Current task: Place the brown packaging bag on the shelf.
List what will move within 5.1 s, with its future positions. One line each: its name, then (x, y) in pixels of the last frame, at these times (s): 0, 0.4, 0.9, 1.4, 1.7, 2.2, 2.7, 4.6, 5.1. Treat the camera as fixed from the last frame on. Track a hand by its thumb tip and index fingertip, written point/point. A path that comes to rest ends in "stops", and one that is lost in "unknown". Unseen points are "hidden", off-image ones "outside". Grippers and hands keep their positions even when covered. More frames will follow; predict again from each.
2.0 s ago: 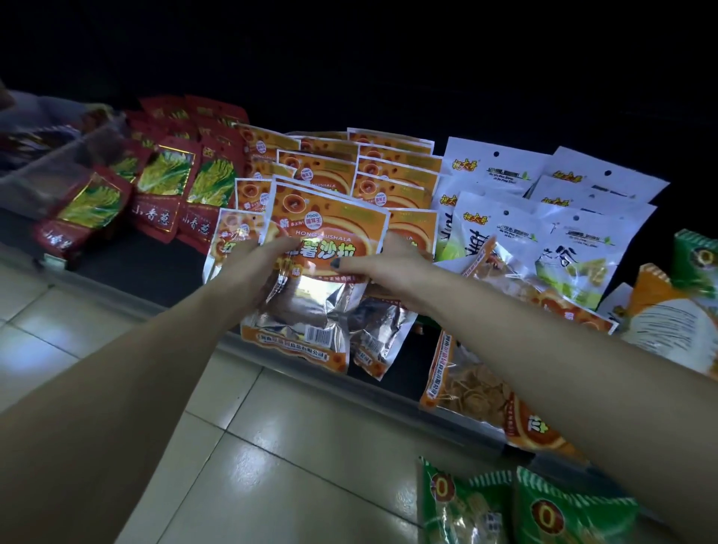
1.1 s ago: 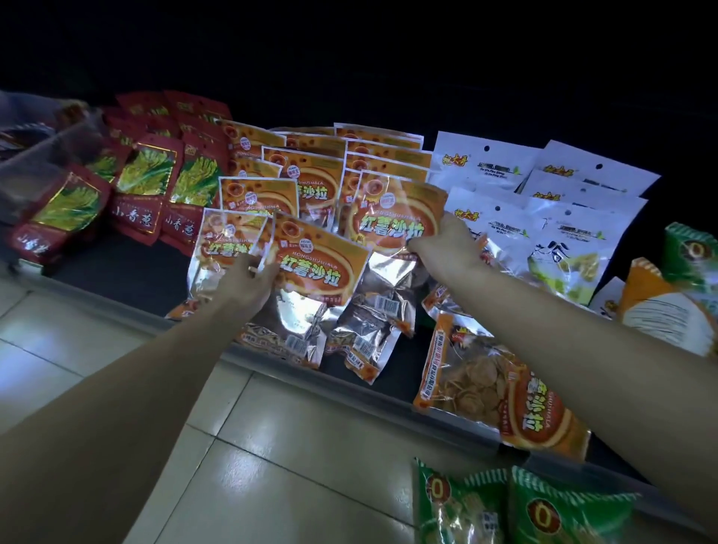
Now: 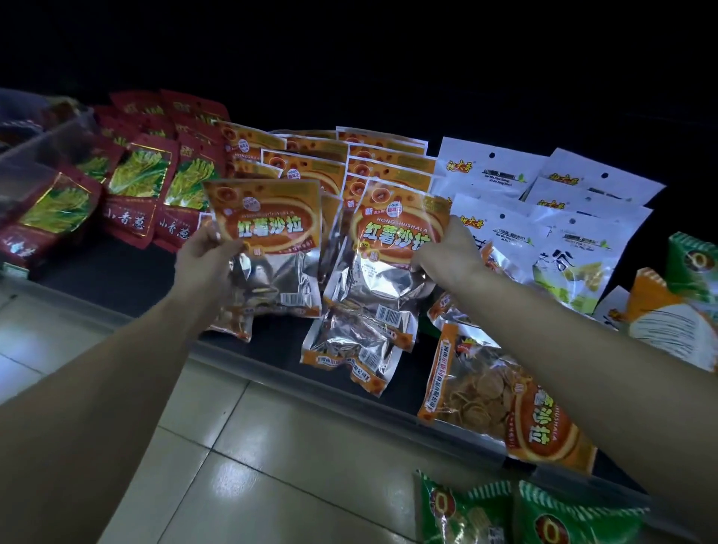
orange-brown sweet potato snack bag: (269, 247) (282, 274) (279, 275) (325, 194) (316, 210) stops
orange-brown sweet potato snack bag: (388, 258) (375, 276) (365, 215) (313, 263) (291, 286) (328, 245) stops
orange-brown sweet potato snack bag: (505, 271) (505, 271) (505, 271) (505, 271) (505, 271) (505, 271) (556, 322) (267, 290) (270, 291)
orange-brown sweet potato snack bag: (507, 398) (507, 398) (507, 398) (507, 398) (507, 398) (507, 398) (521, 404) (404, 314) (397, 318)
left hand: (241, 250)/(237, 248) (250, 268)/(250, 272) (255, 267)/(257, 269) (259, 222)/(269, 235) (261, 232)/(271, 244) (398, 241)/(373, 216) (482, 334)/(457, 292) (287, 355)/(270, 274) unknown
right hand: (417, 268)/(428, 239) (401, 284)/(415, 252) (402, 245)/(401, 216) (336, 264)/(348, 237) (321, 275)/(342, 255) (432, 212)/(444, 202) (541, 379)/(546, 346) (359, 368)/(354, 309) unknown

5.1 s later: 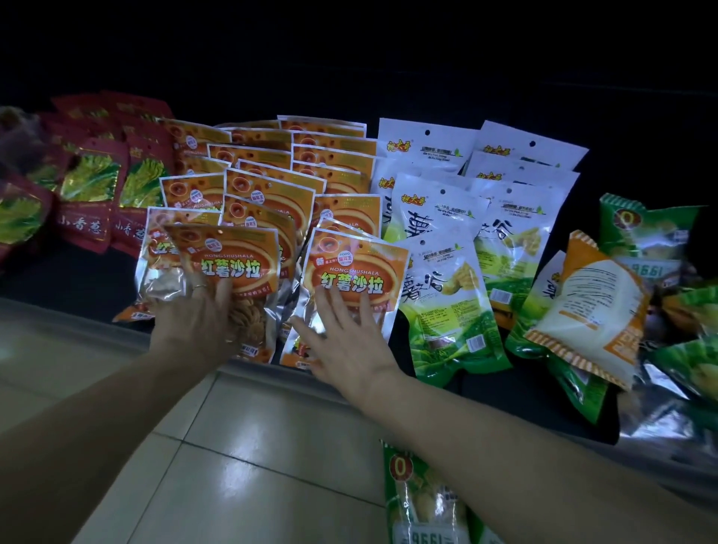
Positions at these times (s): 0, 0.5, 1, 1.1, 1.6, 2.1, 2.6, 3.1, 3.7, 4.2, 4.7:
white and green chip bag: (447, 305) (450, 308) (452, 290) (452, 290) (452, 290) (452, 290) (452, 290) (436, 272) (415, 250) (417, 229) (417, 229)
white and green chip bag: (544, 314) (544, 314) (544, 314) (544, 314) (566, 340) (528, 276) (528, 258) (539, 247) (511, 279) (544, 274) (544, 274)
orange and cream puffy snack bag: (592, 308) (592, 308) (607, 315) (610, 318) (628, 315) (633, 320) (609, 335) stops

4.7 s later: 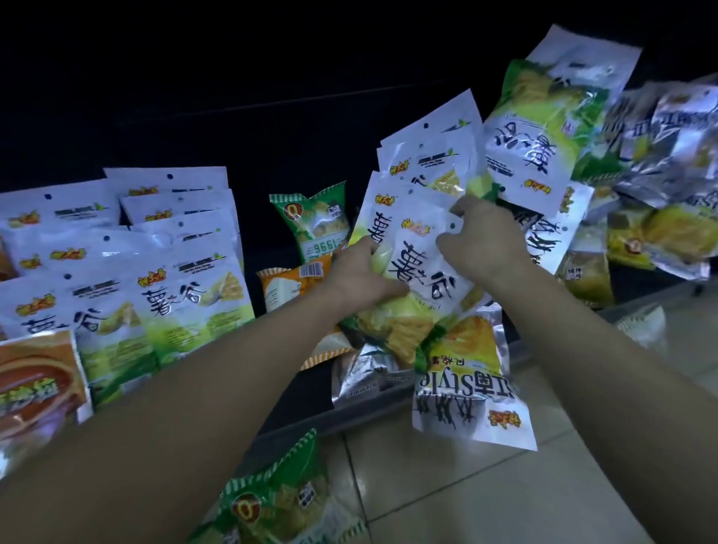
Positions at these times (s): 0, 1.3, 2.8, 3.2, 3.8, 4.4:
orange and cream puffy snack bag: (305, 308) (305, 308) (305, 308) (305, 308) (306, 313) (320, 291)
white and green chip bag: (417, 280) (151, 356) (103, 372) stops
white and green chip bag: (379, 219) (379, 219) (306, 178) (213, 321) (231, 325) (231, 320)
left hand: (412, 284)/(383, 254) (81, 396)/(71, 331) (221, 275)/(209, 257) (188, 324)/(160, 299) (239, 403)/(250, 325) (251, 390)/(254, 322)
right hand: (442, 235)/(451, 214) (161, 367)/(182, 348) (339, 188)/(331, 189) (250, 318)/(241, 305) (279, 338)/(322, 266) (307, 322)/(348, 248)

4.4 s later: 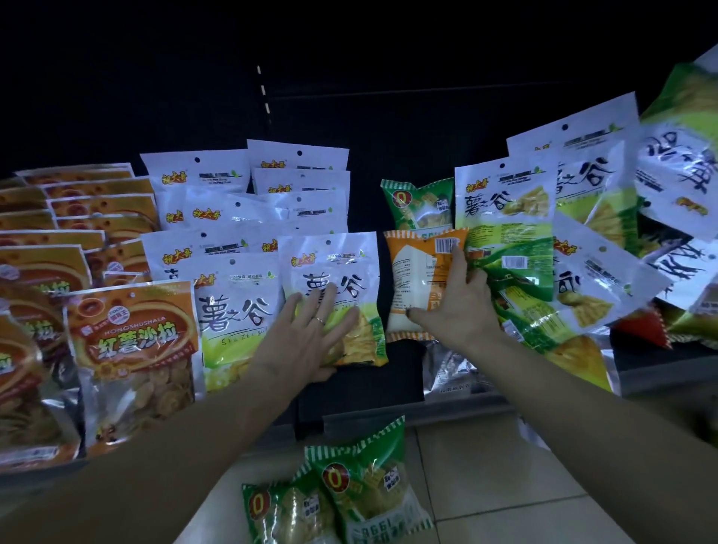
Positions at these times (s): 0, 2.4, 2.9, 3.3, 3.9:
orange and cream puffy snack bag: (424, 283) (426, 295) (426, 295) (426, 295) (440, 286)
left hand: (344, 367)/(359, 302) (162, 209)/(164, 201) (323, 319)/(297, 237) (323, 312)/(305, 217) (459, 302)/(432, 224)
right hand: (407, 310)/(459, 244) (256, 204)/(253, 208) (327, 224)/(336, 198) (372, 218)/(379, 181) (510, 240)/(553, 205)

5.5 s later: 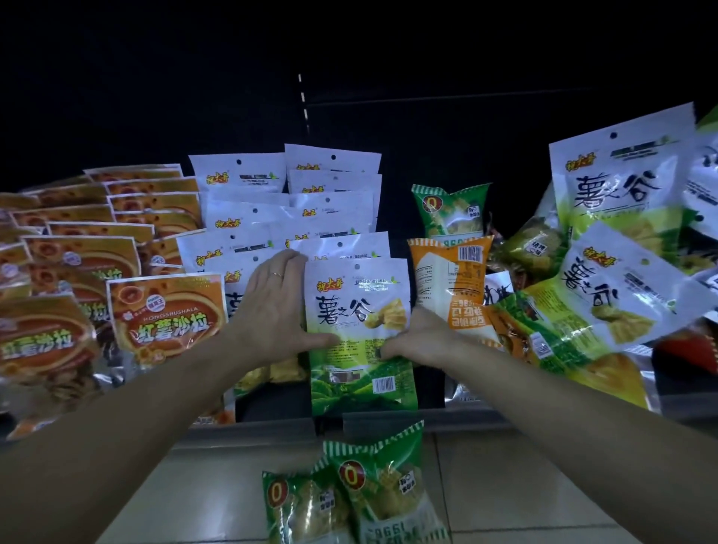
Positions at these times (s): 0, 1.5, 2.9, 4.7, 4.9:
white and green chip bag with orange edge: (623, 188) (353, 243) (276, 330) (271, 336) (286, 312)
left hand: (344, 342)/(304, 259) (331, 269)/(337, 256) (222, 409)/(201, 362) unknown
right hand: (369, 361)/(390, 342) (371, 182)/(366, 127) (293, 349)/(319, 337) (299, 347)/(313, 334) (307, 330)/(326, 324)

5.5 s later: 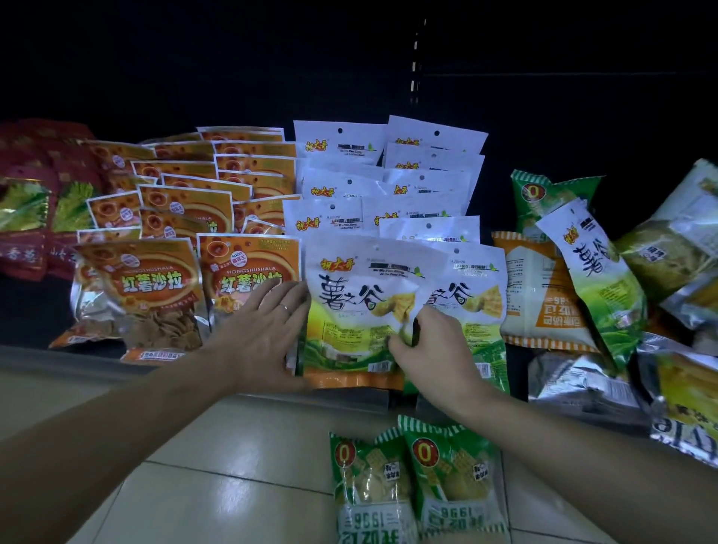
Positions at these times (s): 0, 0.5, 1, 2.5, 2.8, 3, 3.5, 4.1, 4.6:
white and green chip bag with orange edge: (359, 312) (364, 305) (357, 311) (354, 307) (355, 305) (353, 304) (349, 306) (349, 293) (349, 293)
white and green chip bag: (595, 278) (595, 278) (595, 278) (595, 278) (595, 278) (595, 278) (595, 278) (604, 263) (573, 255)
left hand: (324, 378)/(305, 302) (329, 342)/(317, 278) (340, 311)/(306, 271) (338, 377)/(335, 334) (333, 371)/(337, 340) (327, 377)/(334, 341) (340, 394)/(379, 319) (443, 340)/(438, 268) (542, 324)/(519, 257)
right hand: (395, 333)/(389, 336) (382, 345)/(376, 342) (378, 348)/(391, 348) (381, 323)/(381, 301) (393, 349)/(394, 314) (384, 334)/(397, 295) (399, 290)/(408, 258) (540, 265)/(539, 236) (548, 295)/(593, 229)

